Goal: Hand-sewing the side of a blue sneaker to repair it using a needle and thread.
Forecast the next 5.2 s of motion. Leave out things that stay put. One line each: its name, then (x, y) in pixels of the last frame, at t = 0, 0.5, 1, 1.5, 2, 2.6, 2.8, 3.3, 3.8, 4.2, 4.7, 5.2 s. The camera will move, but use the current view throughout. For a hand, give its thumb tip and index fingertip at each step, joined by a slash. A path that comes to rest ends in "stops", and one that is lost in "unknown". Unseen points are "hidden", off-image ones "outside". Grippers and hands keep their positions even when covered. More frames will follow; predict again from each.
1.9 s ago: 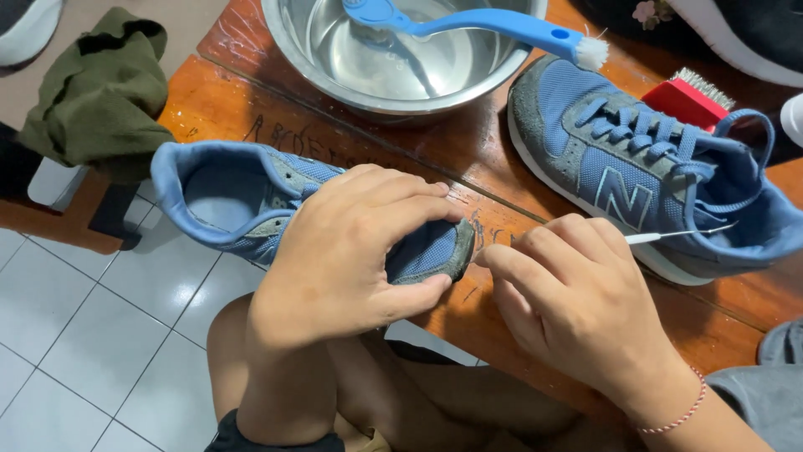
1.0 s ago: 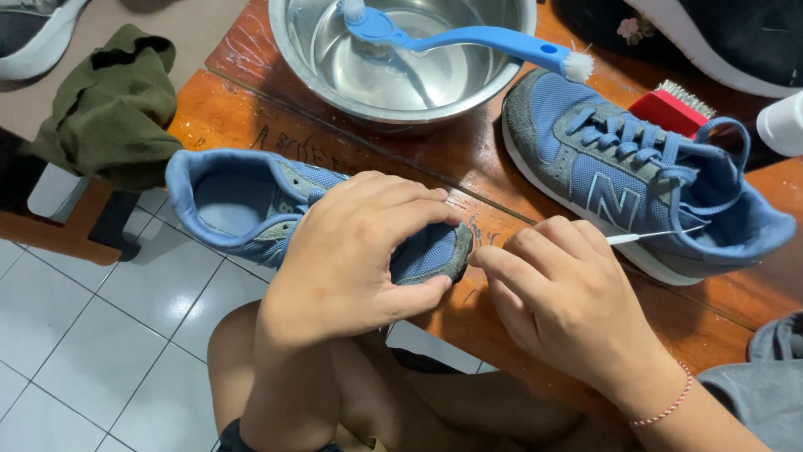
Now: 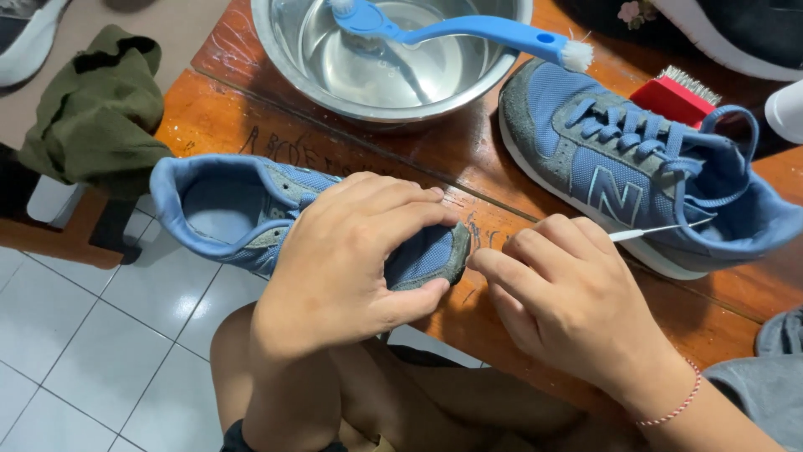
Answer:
blue sneaker: (290, 217) (308, 230) (306, 197) (303, 209) (315, 211) (332, 211) (333, 211) (334, 209) (336, 209) (338, 209) (343, 205) (345, 210)
thin metal hooked needle tool: (617, 236) (667, 241) (677, 227) (681, 243) (674, 234) (669, 240) (663, 237) (671, 248) (667, 247) (672, 242) (692, 235) (673, 238)
left hand: (443, 279)/(456, 216) (421, 330)/(422, 213) (414, 284)/(428, 225) (430, 271)/(427, 237) (458, 319)/(436, 250) (470, 305)/(448, 261) (469, 306)/(446, 263) (469, 305)/(447, 262) (470, 300)/(449, 260) (472, 301)/(450, 258) (471, 299)/(478, 283) (467, 308)/(460, 278)
right hand: (493, 266)/(478, 260) (518, 262)/(512, 251) (483, 260)/(516, 263) (510, 266)/(504, 251) (505, 276)/(497, 267) (497, 270)/(498, 268) (492, 286)/(497, 277) (492, 294)/(493, 287) (493, 288)/(497, 282) (496, 282)/(500, 274) (541, 249)/(529, 256) (532, 268)/(509, 275)

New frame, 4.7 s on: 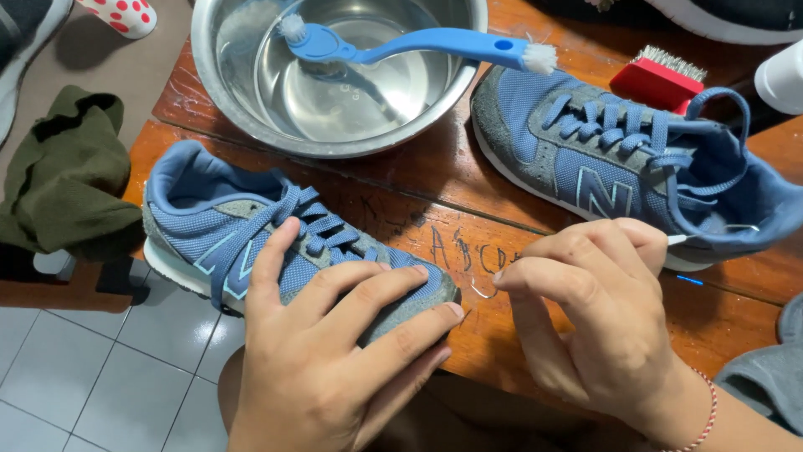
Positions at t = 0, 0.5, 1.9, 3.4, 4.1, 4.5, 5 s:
thin metal hooked needle tool: (673, 240) (652, 246) (635, 255) (633, 255) (631, 253) (631, 260) (639, 259)
left hand: (446, 337)/(452, 317) (446, 343)/(432, 314) (442, 344)/(434, 305) (443, 348)/(429, 307) stops
right hand: (518, 267)/(505, 278) (509, 291)/(486, 300) (502, 305)/(477, 306) (502, 307)/(481, 307) (498, 308)/(478, 309) (497, 309)/(476, 303) (505, 302)/(474, 301)

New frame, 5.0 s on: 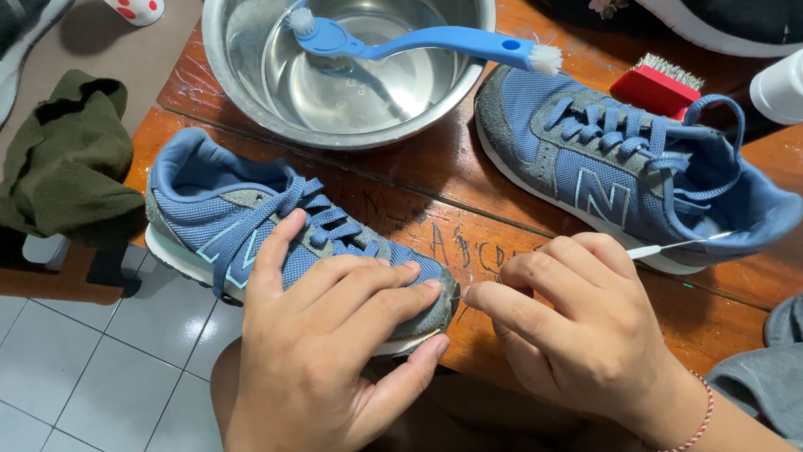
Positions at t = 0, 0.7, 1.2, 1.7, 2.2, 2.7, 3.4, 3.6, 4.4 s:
thin metal hooked needle tool: (636, 254) (632, 252) (644, 255) (640, 258) (625, 264) (618, 263) (626, 265) stops

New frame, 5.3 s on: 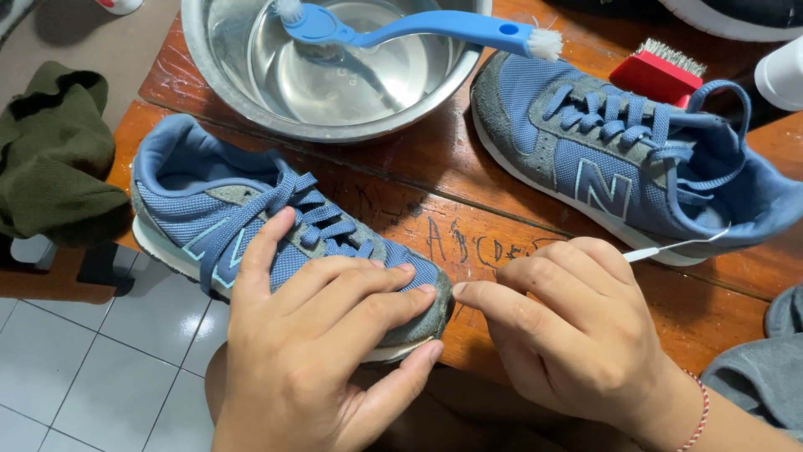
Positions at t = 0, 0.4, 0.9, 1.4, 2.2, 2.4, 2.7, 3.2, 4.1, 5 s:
blue sneaker: (287, 241) (287, 242) (288, 243) (287, 243) (285, 242) (280, 242) (266, 255) (251, 249) (266, 243) (268, 239)
thin metal hooked needle tool: (632, 256) (630, 255) (629, 253) (628, 253) (644, 257) (652, 256) (680, 240) (662, 232) (672, 236) (658, 229)
left hand: (442, 334)/(425, 304) (440, 335)/(423, 305) (442, 334)/(425, 304) (442, 334)/(425, 304) (439, 334)/(422, 304) (442, 326)/(425, 297) (448, 306)/(429, 280) (442, 315)/(436, 289) (450, 321)/(443, 299) (453, 327)/(445, 299)
right hand: (491, 296)/(463, 287) (490, 294)/(463, 287) (491, 294)/(465, 287) (489, 296)/(461, 292) (503, 326)/(466, 313) (503, 319)/(477, 307) (516, 277)/(505, 292) (496, 293)/(495, 290) (486, 281)/(493, 282) (479, 287)/(492, 292)

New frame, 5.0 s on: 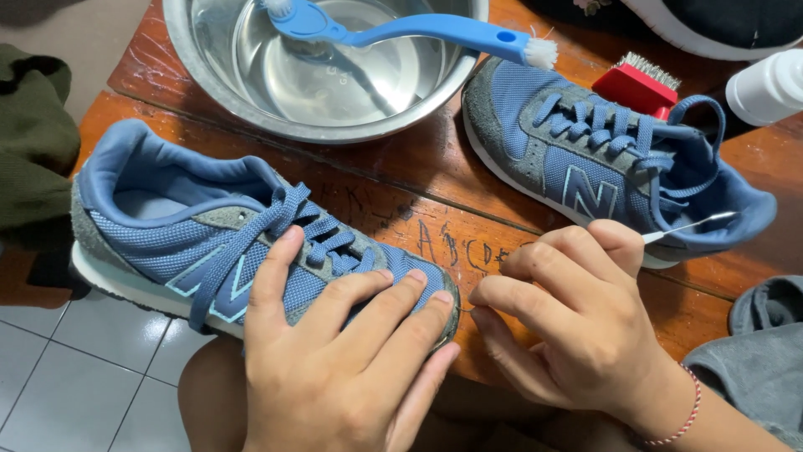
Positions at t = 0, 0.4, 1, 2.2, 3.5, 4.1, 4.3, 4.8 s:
blue sneaker: (261, 245) (265, 242) (264, 241) (268, 241) (291, 249) (300, 254) stops
thin metal hooked needle tool: (650, 237) (660, 243) (653, 241) (640, 244) (679, 247) (674, 242) (670, 241) (660, 237)
left hand: (452, 334)/(444, 305) (454, 333)/(446, 305) (453, 335)/(447, 304) (453, 335)/(444, 307) (474, 305)/(471, 288) (475, 318)/(457, 284) stops
right hand: (475, 292)/(488, 297) (482, 298)/(489, 298) (479, 288)/(483, 290) (474, 291)/(479, 289) (509, 267)/(511, 264) (509, 271)/(499, 271) stops

